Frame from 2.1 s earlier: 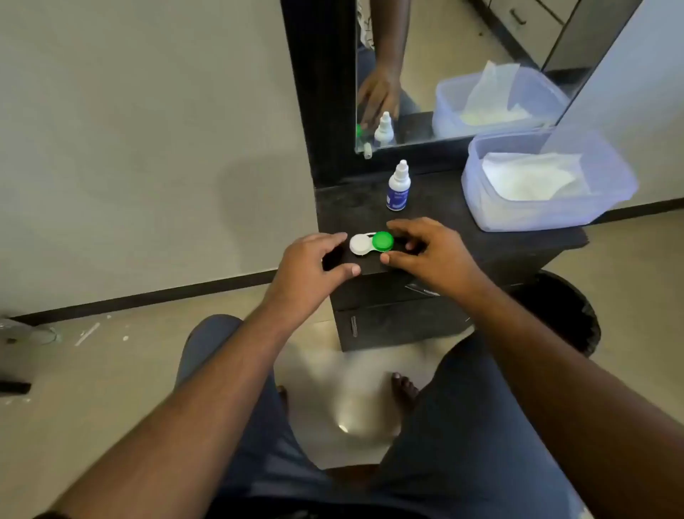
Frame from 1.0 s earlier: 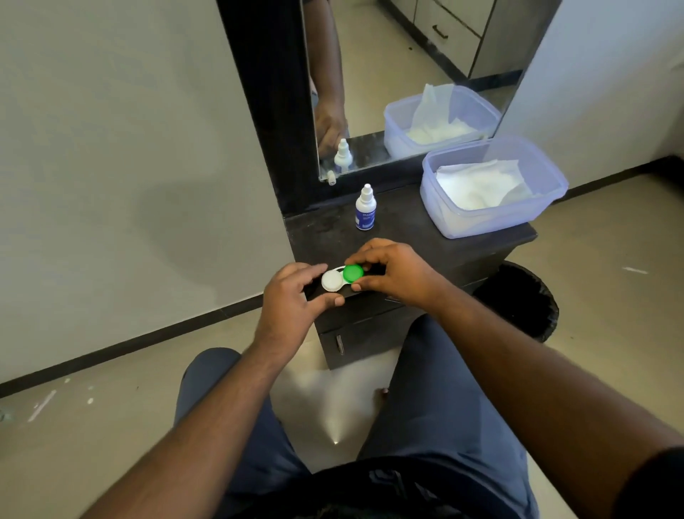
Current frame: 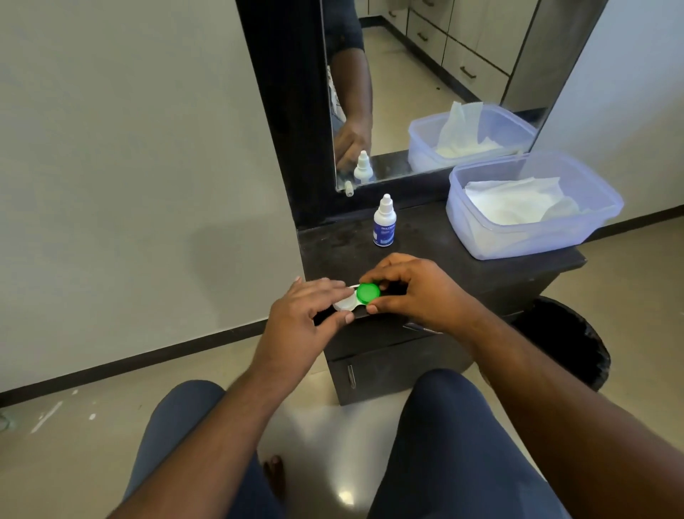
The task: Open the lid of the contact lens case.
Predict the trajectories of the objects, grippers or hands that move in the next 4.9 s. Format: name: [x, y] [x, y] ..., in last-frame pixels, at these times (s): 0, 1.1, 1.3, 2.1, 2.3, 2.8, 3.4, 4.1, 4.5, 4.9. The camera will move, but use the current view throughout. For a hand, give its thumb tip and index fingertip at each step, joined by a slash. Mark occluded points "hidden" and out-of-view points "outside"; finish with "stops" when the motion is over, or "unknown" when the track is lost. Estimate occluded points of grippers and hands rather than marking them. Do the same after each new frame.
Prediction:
translucent white lens case lid: [345, 300] [342, 301] [340, 290] [336, 267] stops
left hand: [353, 316]/[351, 281] [357, 317]/[354, 279] [354, 301]/[348, 270] [332, 285]/[322, 266] [351, 319]/[334, 281] [350, 312]/[335, 284] stops

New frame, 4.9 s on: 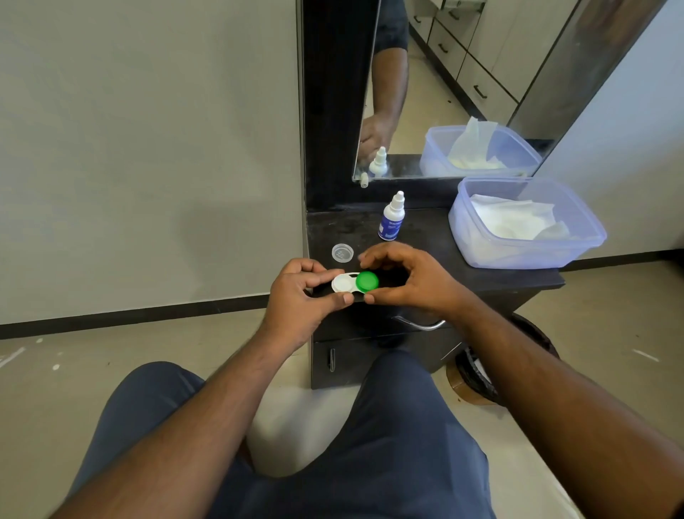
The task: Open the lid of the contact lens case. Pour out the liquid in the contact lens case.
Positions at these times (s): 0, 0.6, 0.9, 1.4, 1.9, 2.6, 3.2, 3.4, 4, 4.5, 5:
white contact lens case base: [355, 284] [354, 284] [355, 283] [355, 283] [355, 283] [501, 309] [616, 348] [606, 352] [580, 345] [572, 336] [568, 336]
green lens case lid: [367, 281] [366, 282] [366, 279] [367, 249] stops
left hand: [351, 294]/[342, 264] [351, 295]/[341, 264] [351, 294]/[340, 264] [351, 295]/[341, 265] [359, 293]/[349, 263] [505, 335]/[495, 282] [625, 296]/[643, 274] [604, 290]/[620, 273] [588, 296]/[591, 295] [585, 296]/[586, 296] [584, 297]/[583, 298]
right hand: [367, 298]/[362, 268] [370, 293]/[359, 270] [361, 297]/[356, 268] [374, 235]/[369, 240] [376, 235]/[372, 249] [503, 328]/[515, 295] [614, 365]/[634, 347] [604, 369]/[624, 349] [583, 352]/[588, 337] [574, 339]/[564, 324] [574, 338]/[558, 323]

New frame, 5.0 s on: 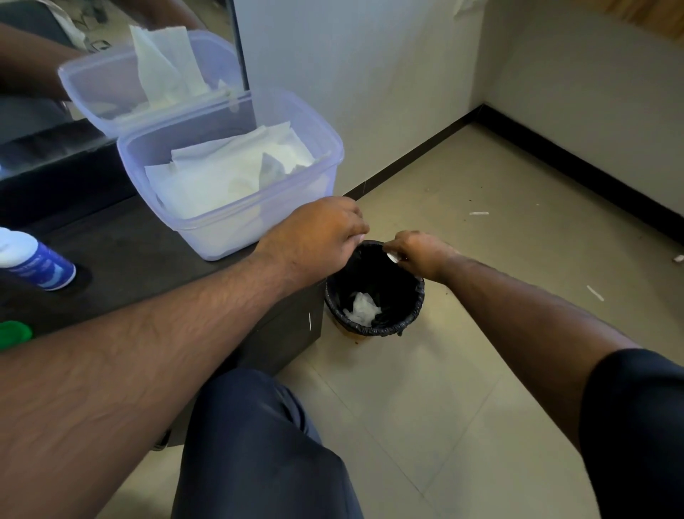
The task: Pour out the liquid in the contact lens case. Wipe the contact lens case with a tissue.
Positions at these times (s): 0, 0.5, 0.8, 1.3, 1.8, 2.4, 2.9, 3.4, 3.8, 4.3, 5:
white contact lens case base: [393, 257] [394, 248] [349, 295] [129, 373] [121, 350] [119, 348] [15, 426] [37, 409] [1, 407] [10, 408] [26, 402]
white tissue: [274, 172] [274, 172] [274, 172] [274, 172] [257, 159] [228, 117] [96, 367] [142, 349] [114, 378] [83, 367] [89, 405]
left hand: [363, 231]/[368, 229] [363, 229]/[371, 224] [329, 243]/[336, 242] [120, 355]/[126, 353] [104, 338]/[109, 340] [102, 339]/[111, 335] [13, 394]/outside [8, 401]/[17, 397] outside outside/[12, 390] outside/[11, 394]
right hand: [398, 257]/[381, 247] [399, 260]/[396, 237] [362, 312]/[356, 275] [162, 390]/[138, 338] [196, 162]/[189, 146] [219, 38]/[156, 25] [63, 338]/[22, 367] [62, 379]/[74, 341] [56, 411]/outside [54, 447]/[8, 424] [35, 454]/[35, 442]

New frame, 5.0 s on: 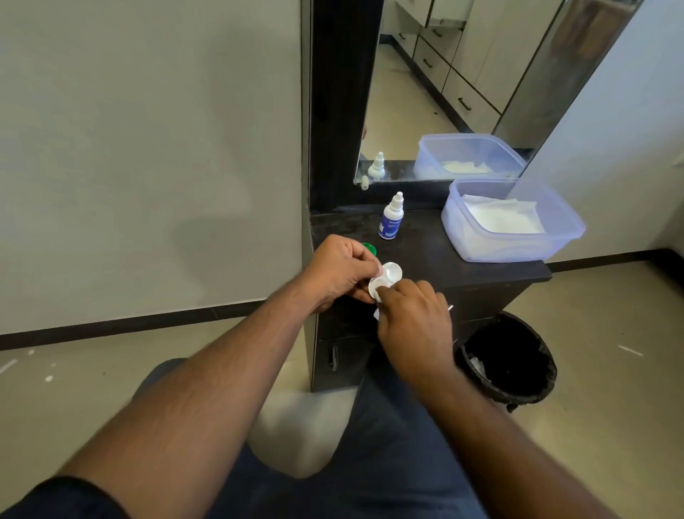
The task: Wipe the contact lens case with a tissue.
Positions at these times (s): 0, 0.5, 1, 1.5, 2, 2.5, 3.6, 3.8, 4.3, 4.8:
white tissue: [379, 303] [408, 299] [383, 287] [376, 288] [391, 283] [367, 324] [359, 315] [370, 313] [377, 315] [378, 308]
right hand: [384, 305]/[382, 300] [415, 288]/[406, 273] [396, 288]/[394, 288] [410, 276]/[391, 282] [404, 298]/[388, 284] [376, 309]/[373, 297] [363, 310]/[373, 281] [380, 312]/[367, 281] [393, 330]/[376, 285] [386, 311]/[368, 283]

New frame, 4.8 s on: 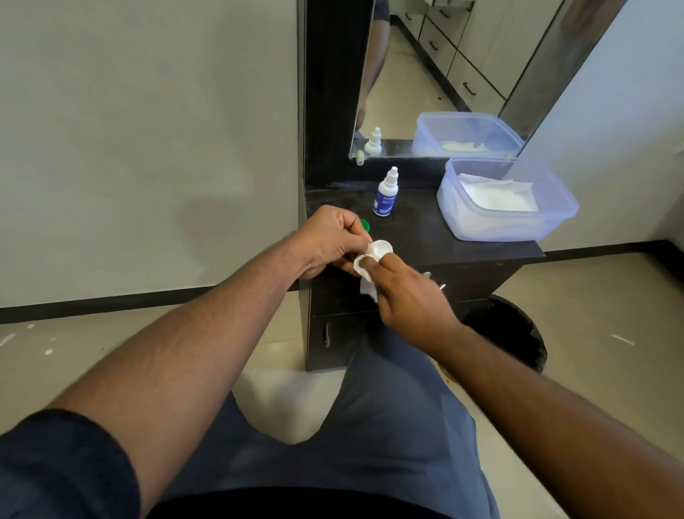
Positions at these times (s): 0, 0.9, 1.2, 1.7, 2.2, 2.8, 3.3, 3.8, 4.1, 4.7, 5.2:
white tissue: [369, 280] [387, 236] [381, 250] [380, 262] [381, 262] [380, 265] [384, 261] [420, 269] [386, 258] [387, 272] [414, 272]
left hand: [370, 253]/[368, 248] [370, 253]/[376, 246] [369, 253]/[376, 247] [366, 261]/[381, 257] [368, 260]/[379, 257] [368, 259]/[380, 255] [369, 258]/[379, 255] [369, 259]/[377, 254] [368, 258]/[378, 253] [368, 258]/[378, 250] [371, 258]/[371, 238]
right hand: [376, 283]/[360, 256] [398, 254]/[394, 239] [397, 267]/[382, 250] [401, 264]/[390, 260] [388, 273]/[381, 264] [391, 264]/[383, 254] [389, 278]/[380, 256] [429, 257]/[425, 244] [402, 284]/[384, 261] [386, 268]/[379, 257] [420, 257]/[416, 238]

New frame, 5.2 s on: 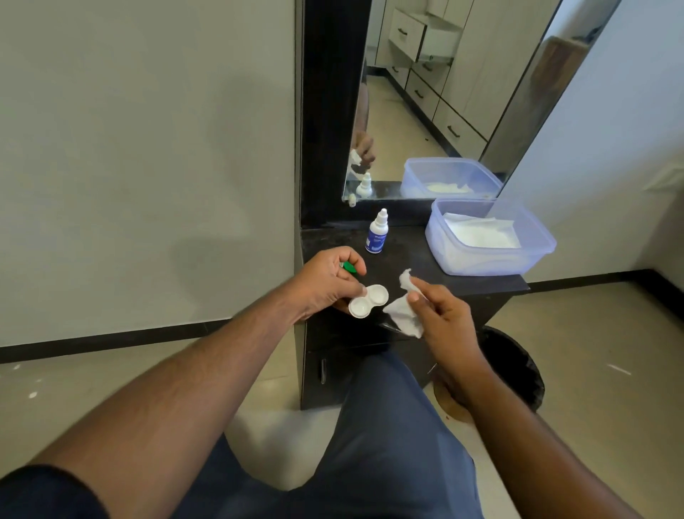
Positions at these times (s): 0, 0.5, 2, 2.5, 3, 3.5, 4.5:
white contact lens case base: [369, 301] [368, 309] [350, 297] [357, 298] [356, 299] [358, 295] [356, 285]
white tissue: [406, 307] [379, 296] [365, 279] [370, 280] [373, 281] [378, 283] [378, 301]
left hand: [366, 294]/[365, 275] [362, 300]/[372, 261] [343, 286]/[347, 291] [352, 289]/[354, 293] [352, 289]/[349, 295] [353, 285]/[352, 291] [345, 278]/[344, 289]
right hand: [412, 293]/[407, 275] [379, 297]/[366, 289] [359, 277]/[363, 268] [364, 279]/[360, 270] [364, 280]/[359, 272] [369, 278]/[365, 271] [370, 275]/[370, 279]

